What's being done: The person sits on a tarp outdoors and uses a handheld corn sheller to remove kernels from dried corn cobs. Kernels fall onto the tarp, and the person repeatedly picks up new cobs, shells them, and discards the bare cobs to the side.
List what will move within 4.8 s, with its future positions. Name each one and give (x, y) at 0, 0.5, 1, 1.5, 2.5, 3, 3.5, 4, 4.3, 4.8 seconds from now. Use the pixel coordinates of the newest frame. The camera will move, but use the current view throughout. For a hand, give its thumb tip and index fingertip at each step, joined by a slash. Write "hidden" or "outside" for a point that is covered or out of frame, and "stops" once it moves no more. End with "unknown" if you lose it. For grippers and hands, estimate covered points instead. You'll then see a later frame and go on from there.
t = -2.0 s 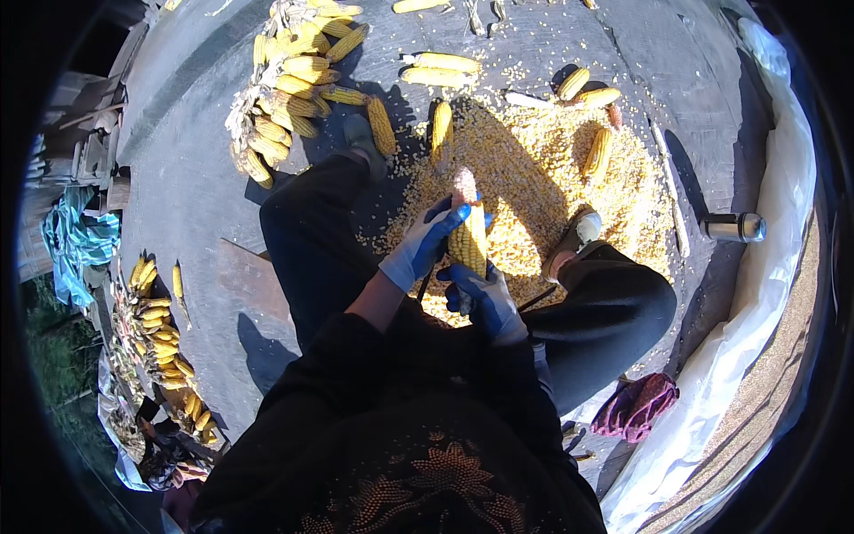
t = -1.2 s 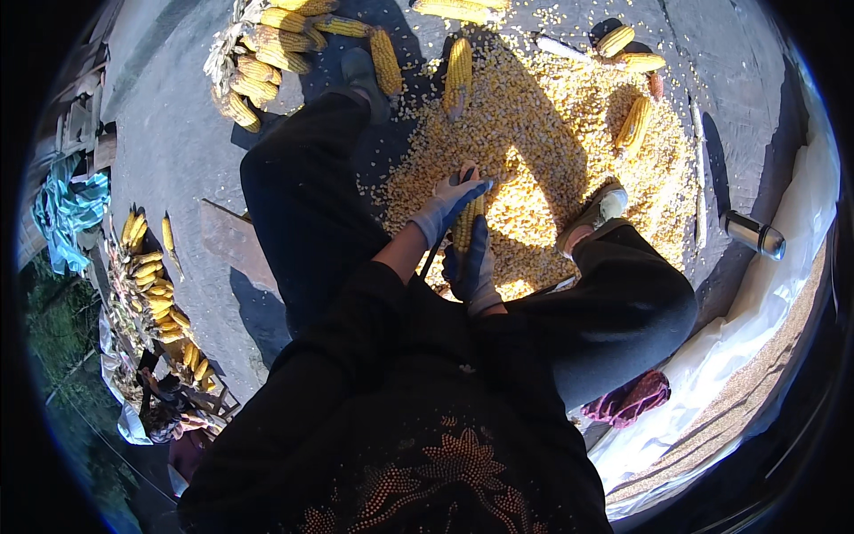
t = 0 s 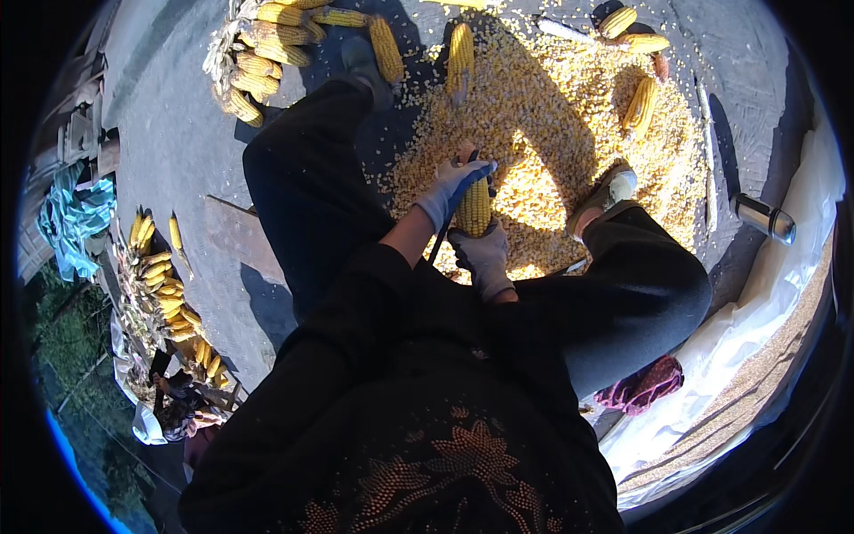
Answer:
right hand: (456, 229)/(469, 223) (453, 231)/(470, 224) (449, 243)/(469, 234) (456, 238)/(460, 228) (469, 235)/(463, 231) (467, 235)/(464, 235) (450, 240)/(474, 224) (457, 243)/(481, 222) (451, 245)/(471, 225) (450, 250)/(474, 229)

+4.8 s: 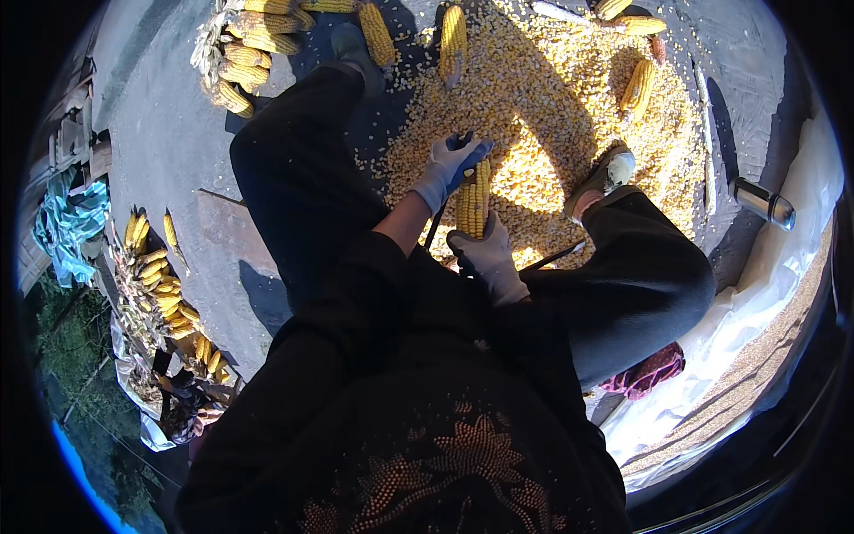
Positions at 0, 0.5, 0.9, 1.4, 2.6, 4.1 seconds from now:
partly shelled corn cob: (472, 198) (472, 202) (467, 197) (461, 196) (522, 174) (484, 181)
left hand: (485, 146)/(477, 150) (481, 143)/(478, 145) (481, 142)/(471, 147) (470, 144)/(460, 141) (474, 149)/(459, 117) (449, 136)/(450, 138)
right hand: (447, 239)/(470, 217) (444, 233)/(466, 211) (451, 233)/(492, 198) (451, 236)/(487, 195) (488, 211)/(499, 207) (465, 213)/(474, 210)

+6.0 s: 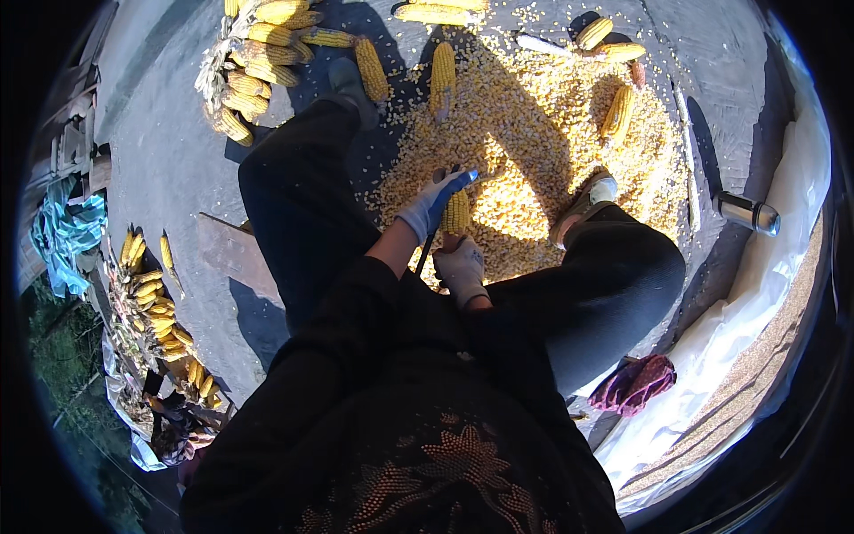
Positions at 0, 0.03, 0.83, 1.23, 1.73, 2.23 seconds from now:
left hand: (473, 174)/(466, 175) (472, 171)/(465, 172) (470, 168)/(465, 170) (472, 168)/(468, 168) (468, 169)/(456, 163) (467, 174)/(437, 165)

